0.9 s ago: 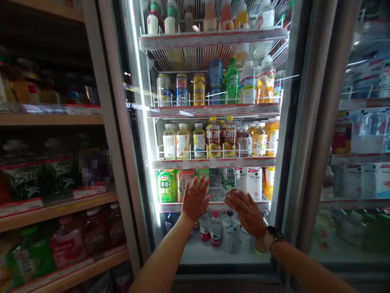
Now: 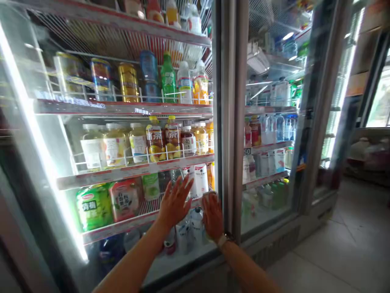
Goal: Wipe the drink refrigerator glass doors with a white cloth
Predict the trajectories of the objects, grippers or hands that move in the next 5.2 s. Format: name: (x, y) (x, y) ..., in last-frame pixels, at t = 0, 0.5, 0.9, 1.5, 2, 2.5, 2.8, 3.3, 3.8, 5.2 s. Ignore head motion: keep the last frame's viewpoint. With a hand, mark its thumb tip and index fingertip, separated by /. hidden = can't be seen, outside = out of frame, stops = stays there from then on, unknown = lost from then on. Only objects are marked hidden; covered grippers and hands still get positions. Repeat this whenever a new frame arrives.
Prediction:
white cloth: (210, 197) (217, 168) (221, 192) (173, 207) (222, 195) (156, 211) (180, 206) (210, 195) (152, 218) outside
left hand: (190, 200)/(192, 185) (193, 194)/(195, 178) (193, 195)/(194, 179) (141, 210)/(135, 194) (141, 210)/(134, 196) (140, 213)/(135, 198) (138, 214)/(134, 199) (139, 212)/(134, 198) (121, 227)/(118, 207) (27, 234)/outside
right hand: (207, 214)/(204, 202) (208, 184)/(211, 168) (210, 206)/(218, 193) (165, 223)/(166, 206) (213, 205)/(222, 192) (150, 229)/(150, 212) (178, 222)/(175, 207) (195, 207)/(206, 194) (158, 233)/(143, 224) (39, 225)/outside

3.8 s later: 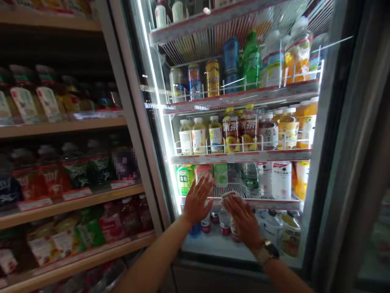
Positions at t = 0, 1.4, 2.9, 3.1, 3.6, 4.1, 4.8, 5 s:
white cloth: (230, 198) (155, 163) (171, 198) (170, 198) (165, 158) (182, 134) (209, 142) (216, 132)
left hand: (209, 196)/(210, 180) (168, 182)/(155, 168) (181, 203)/(168, 196) (181, 200)/(168, 191) (181, 170)/(169, 158) (199, 149)/(190, 133) (224, 159)/(221, 141) (232, 147)/(225, 128)
right hand: (235, 213)/(226, 200) (171, 178)/(154, 161) (190, 172)/(185, 156) (190, 172)/(185, 156) (191, 173)/(185, 157) (234, 159)/(232, 140) (233, 163)/(230, 146) (242, 181)/(237, 165)

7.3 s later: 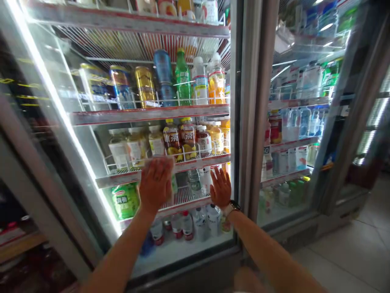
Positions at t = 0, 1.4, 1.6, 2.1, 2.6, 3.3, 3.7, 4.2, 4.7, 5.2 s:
white cloth: (160, 166) (81, 211) (100, 248) (81, 196) (103, 249) (59, 198) (81, 241) (91, 195) (93, 200) (99, 228)
left hand: (169, 180)/(170, 165) (104, 214)/(77, 209) (121, 244)/(97, 247) (111, 201)/(83, 194) (122, 245)/(98, 248) (95, 196)/(62, 189) (109, 235)/(81, 237) (119, 201)/(94, 192) (118, 205)/(98, 196) (118, 227)/(102, 218)
right hand: (212, 184)/(212, 172) (135, 209)/(115, 200) (134, 209)/(116, 200) (135, 210)/(117, 200) (133, 210)/(117, 199) (132, 211)/(118, 199) (132, 210)/(116, 199) (132, 210)/(121, 199) (130, 202)/(112, 193) (131, 203)/(112, 192)

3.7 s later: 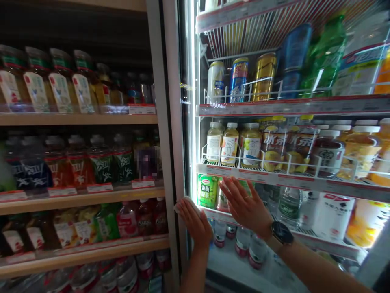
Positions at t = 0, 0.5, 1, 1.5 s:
white cloth: (185, 206) (202, 172) (201, 178) (198, 202)
left hand: (200, 212)/(186, 203) (219, 187)/(207, 172) (216, 190)/(207, 176) (208, 209)/(203, 196)
right hand: (227, 201)/(219, 185) (228, 201)/(221, 186) (228, 193)/(217, 178) (228, 194)/(218, 177)

